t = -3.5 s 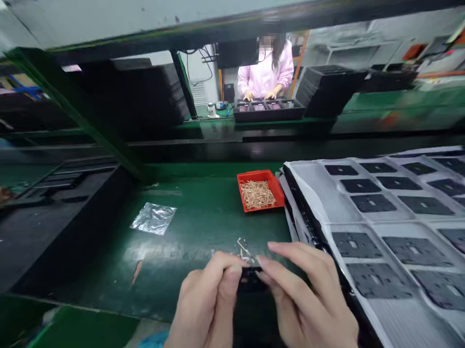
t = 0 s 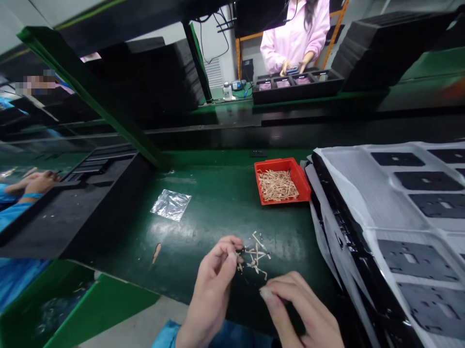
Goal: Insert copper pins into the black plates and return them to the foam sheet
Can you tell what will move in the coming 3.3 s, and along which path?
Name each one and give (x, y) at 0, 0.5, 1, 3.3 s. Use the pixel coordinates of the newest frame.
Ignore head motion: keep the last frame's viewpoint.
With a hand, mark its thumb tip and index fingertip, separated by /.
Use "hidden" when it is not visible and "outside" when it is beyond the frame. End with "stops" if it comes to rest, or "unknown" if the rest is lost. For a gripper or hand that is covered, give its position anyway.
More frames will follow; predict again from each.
black plastic plate: (417, 260) (417, 260) (417, 260) (356, 287)
small black L-shaped clip: (239, 253) (241, 270) (249, 269) outside
left hand: (234, 251)/(236, 261) (262, 289)/(253, 281) (261, 265)/(269, 271) (343, 262)/(336, 259)

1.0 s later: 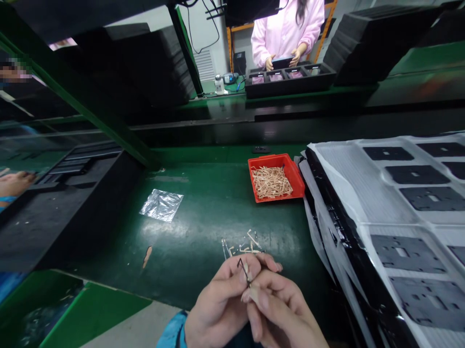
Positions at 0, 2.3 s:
black plastic plate: (408, 254) (354, 290)
small black L-shaped clip: (244, 272) outside
left hand: (256, 267)/(264, 273) (343, 264)/(335, 260)
right hand: (258, 287)/(245, 306) (403, 339)/outside

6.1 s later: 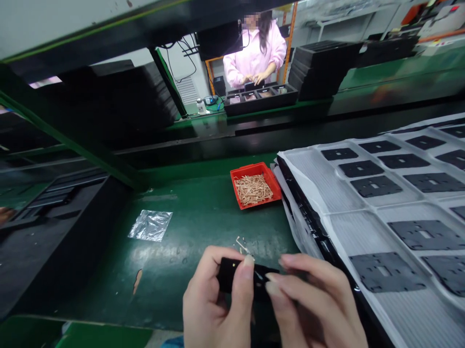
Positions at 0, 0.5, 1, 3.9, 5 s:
black plastic plate: (248, 280) (249, 280) (239, 279) hidden hidden
small black L-shaped clip: hidden hidden hidden (223, 246) (218, 269)
right hand: (276, 280)/(272, 280) (272, 282)/(268, 283) (270, 283)/(256, 276) unknown

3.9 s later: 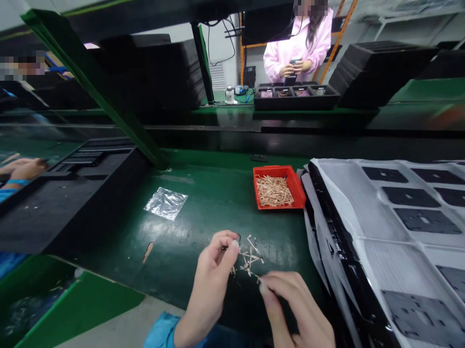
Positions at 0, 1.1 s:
small black L-shaped clip: (237, 240) (231, 261)
left hand: (236, 241)/(240, 248) (222, 245)/(228, 256)

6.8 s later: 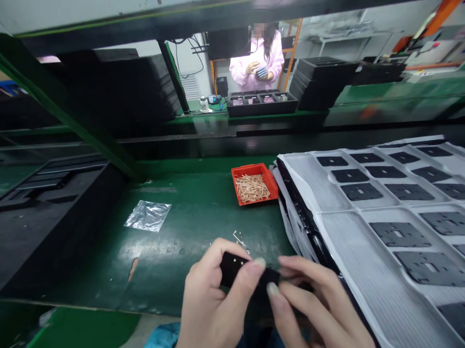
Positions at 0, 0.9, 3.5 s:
black plastic plate: (251, 276) (235, 282) hidden
left hand: (256, 256)/(249, 274) (219, 284)/(235, 281) (222, 232)/(226, 240)
right hand: (278, 284)/(274, 289) (253, 271)/(240, 281) unknown

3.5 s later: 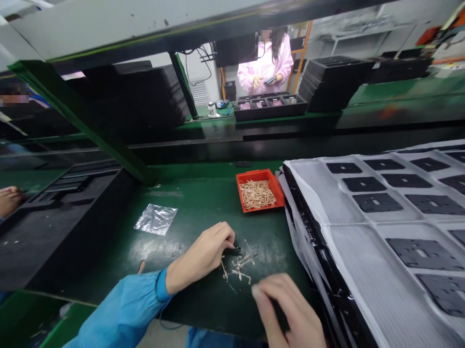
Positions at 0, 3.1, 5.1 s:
black plastic plate: (377, 202) (357, 198) (275, 288)
small black L-shaped clip: (235, 249) (397, 323) hidden
left hand: (226, 239)/(230, 249) (346, 206)/(344, 211) unknown

